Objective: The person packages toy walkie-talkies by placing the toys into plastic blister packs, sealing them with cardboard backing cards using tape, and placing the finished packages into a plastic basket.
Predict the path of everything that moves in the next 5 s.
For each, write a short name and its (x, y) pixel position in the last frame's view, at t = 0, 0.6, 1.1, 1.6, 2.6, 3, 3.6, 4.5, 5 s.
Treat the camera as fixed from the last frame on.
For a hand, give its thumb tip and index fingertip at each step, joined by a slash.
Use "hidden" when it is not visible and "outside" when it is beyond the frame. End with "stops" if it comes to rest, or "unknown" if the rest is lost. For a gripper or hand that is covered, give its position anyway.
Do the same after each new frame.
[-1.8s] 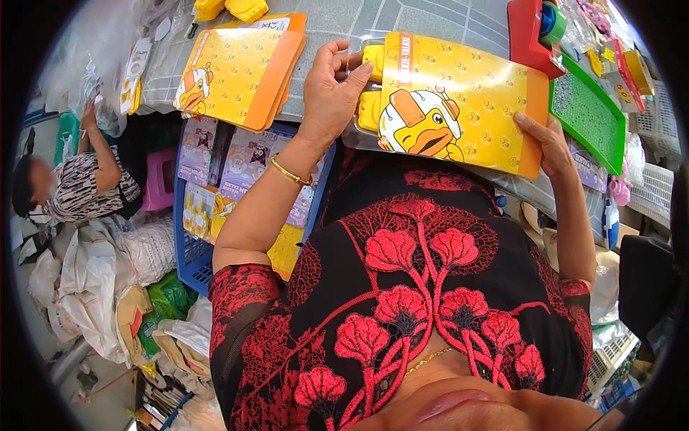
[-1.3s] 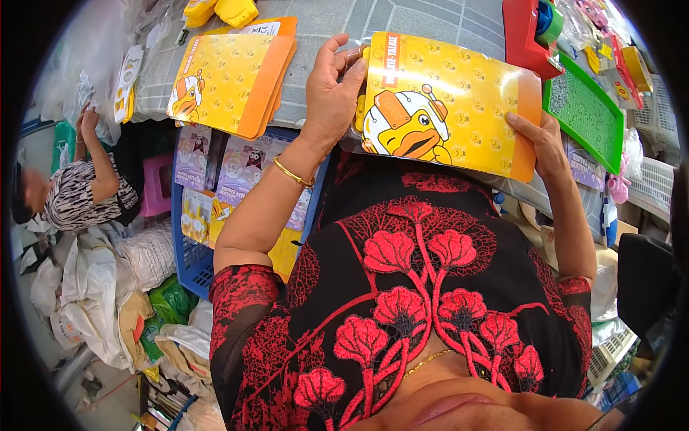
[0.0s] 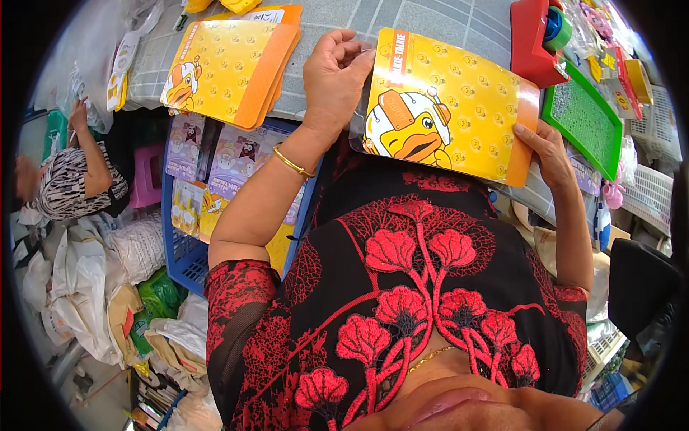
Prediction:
yellow duck backing card: (451, 102) (451, 102) (447, 97) (447, 98) (435, 95) (425, 87) (420, 87) (426, 95) (420, 108)
left hand: (372, 51)/(357, 36) (371, 50)/(370, 57) (365, 41)/(373, 52) (366, 42)/(375, 54) (344, 104)/(353, 92) (345, 93)/(350, 82) (344, 97)/(347, 90) (346, 115)/(354, 108) (353, 173)/(360, 154)
right hand: (517, 126)/(510, 126) (519, 124)/(514, 127) (514, 114)/(510, 120) (516, 115)/(518, 127) (465, 108)/(466, 79) (449, 107)/(444, 74) (449, 107)/(441, 74) (452, 106)/(441, 73) (445, 115)/(437, 81)

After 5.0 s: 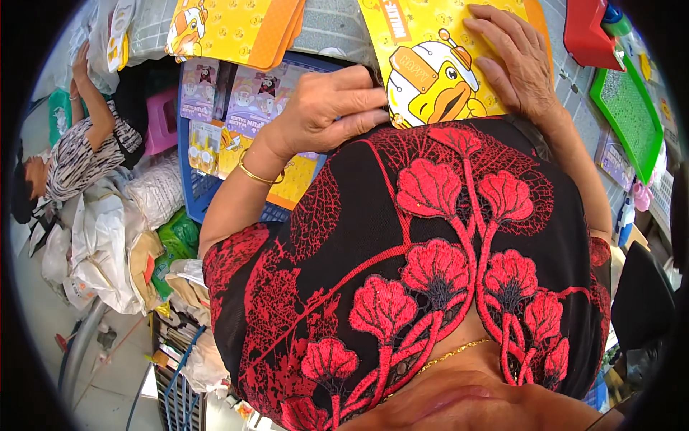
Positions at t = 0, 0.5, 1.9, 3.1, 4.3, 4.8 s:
yellow duck backing card: (458, 52) (459, 52) (453, 45) (459, 33) (463, 32) (461, 23)
left hand: (379, 115)/(387, 94) (380, 125)/(392, 107) (372, 75)/(366, 57) (362, 26)/(330, 6) (343, 2)/outside (363, 12)/outside
right hand: (484, 63)/(478, 26) (489, 62)/(482, 23) (461, 67)/(427, 30) (372, 11)/(355, 5) (544, 13)/outside (532, 42)/(518, 46)

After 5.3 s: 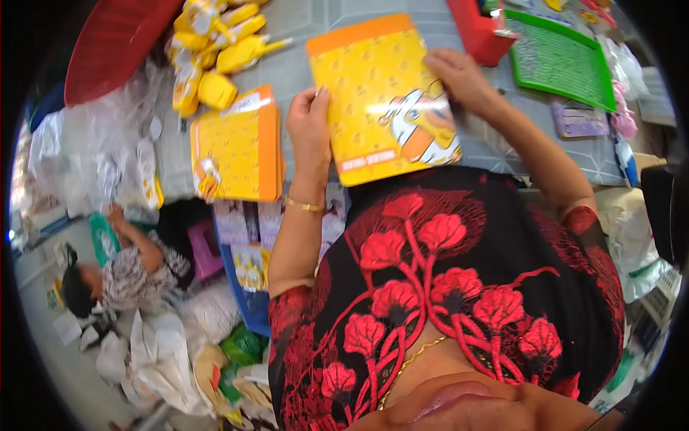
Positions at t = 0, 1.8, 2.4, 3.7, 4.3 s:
left hand: (327, 92)/(330, 98) (328, 105)/(315, 91) (326, 104)/(313, 92) (319, 116)/(331, 110) (326, 118)/(339, 114)
right hand: (424, 59)/(422, 64) (513, 30)/(513, 41) (512, 45)/(511, 56) (335, 110)/(347, 109) (339, 108)/(346, 106)

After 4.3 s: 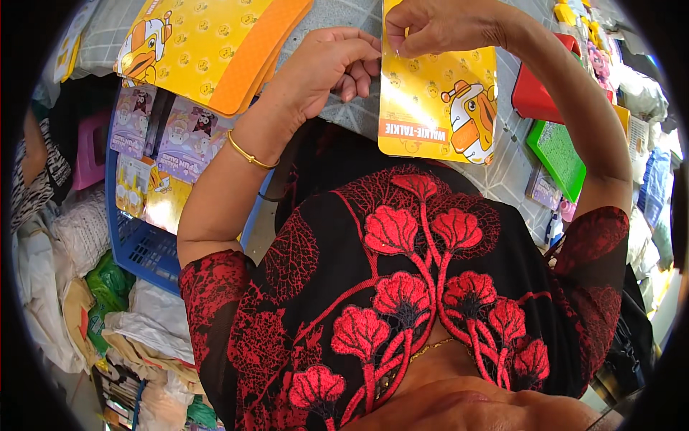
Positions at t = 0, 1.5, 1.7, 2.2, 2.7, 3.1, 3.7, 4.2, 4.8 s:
yellow duck backing card: (438, 78) (437, 80) (435, 78) (422, 66) (409, 56) (413, 57) (429, 65) (407, 70) (391, 51)
left hand: (373, 50)/(385, 55) (386, 51)/(388, 59) (385, 52)/(386, 58) (379, 60)/(368, 72) (375, 85)/(380, 102) (385, 97)/(396, 115) (419, 17)/(418, 3) (410, 13)/(404, 8) (347, 8)/(344, 9)
right hand: (407, 53)/(401, 53) (408, 44)/(424, 49) (421, 22)/(444, 21) (468, 106)/(473, 103) (551, 86)/(538, 81) (551, 80)/(540, 83) (550, 92)/(541, 95) (542, 99)/(533, 103) (529, 92)/(520, 98)

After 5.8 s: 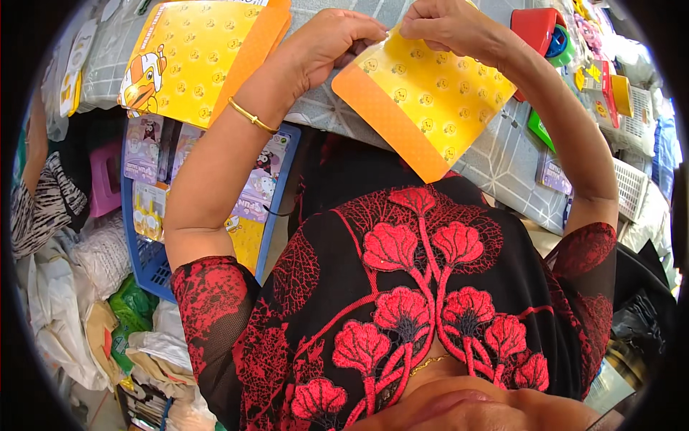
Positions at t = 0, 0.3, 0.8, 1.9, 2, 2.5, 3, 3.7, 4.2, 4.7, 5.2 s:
yellow duck backing card: (427, 88) (429, 90) (434, 91) (422, 76) (414, 74) (369, 65) (306, 70) (147, 236) (117, 218) (122, 212) (125, 215)
left hand: (383, 36)/(388, 38) (396, 36)/(397, 39) (395, 39)/(389, 44) (328, 108)/(319, 104) (358, 134)/(356, 129) (336, 78)/(326, 56) (330, 137)/(289, 64) (154, 235)/(153, 226) (127, 200)/(126, 192) (148, 176)/(140, 183) (146, 185)/(140, 192)
right hand: (411, 29)/(421, 40) (412, 30)/(419, 37) (421, 26)/(425, 43) (451, 16)/outside (443, 12)/outside (421, 43)/(421, 29) (427, 39)/(406, 31) (385, 46)/(366, 23) (449, 68)/(432, 37) (459, 82)/(444, 48) (464, 96)/(460, 60)

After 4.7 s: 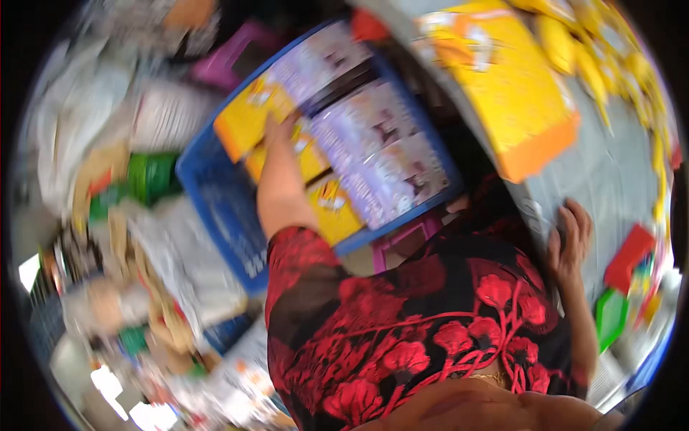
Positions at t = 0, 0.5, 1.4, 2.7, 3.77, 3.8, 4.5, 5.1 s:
yellow duck backing card: (253, 113) (249, 118) (309, 134) stops
empty clear plastic blister pack: hidden hidden (672, 247) (672, 247) hidden hidden hidden (656, 239)
left hand: (294, 111)/(279, 109) (285, 116)/(273, 115) (442, 158)/(432, 136) (610, 253)/(623, 230) (611, 253)/(623, 230) (611, 252)/(623, 229) (610, 251)/(623, 229) (644, 213)/(626, 183)
right hand: (559, 230)/(565, 208) (557, 240)/(568, 220) (661, 248)/(665, 235) (667, 250)/(667, 247) (667, 244)/(664, 238) (667, 244)/(665, 238) unknown

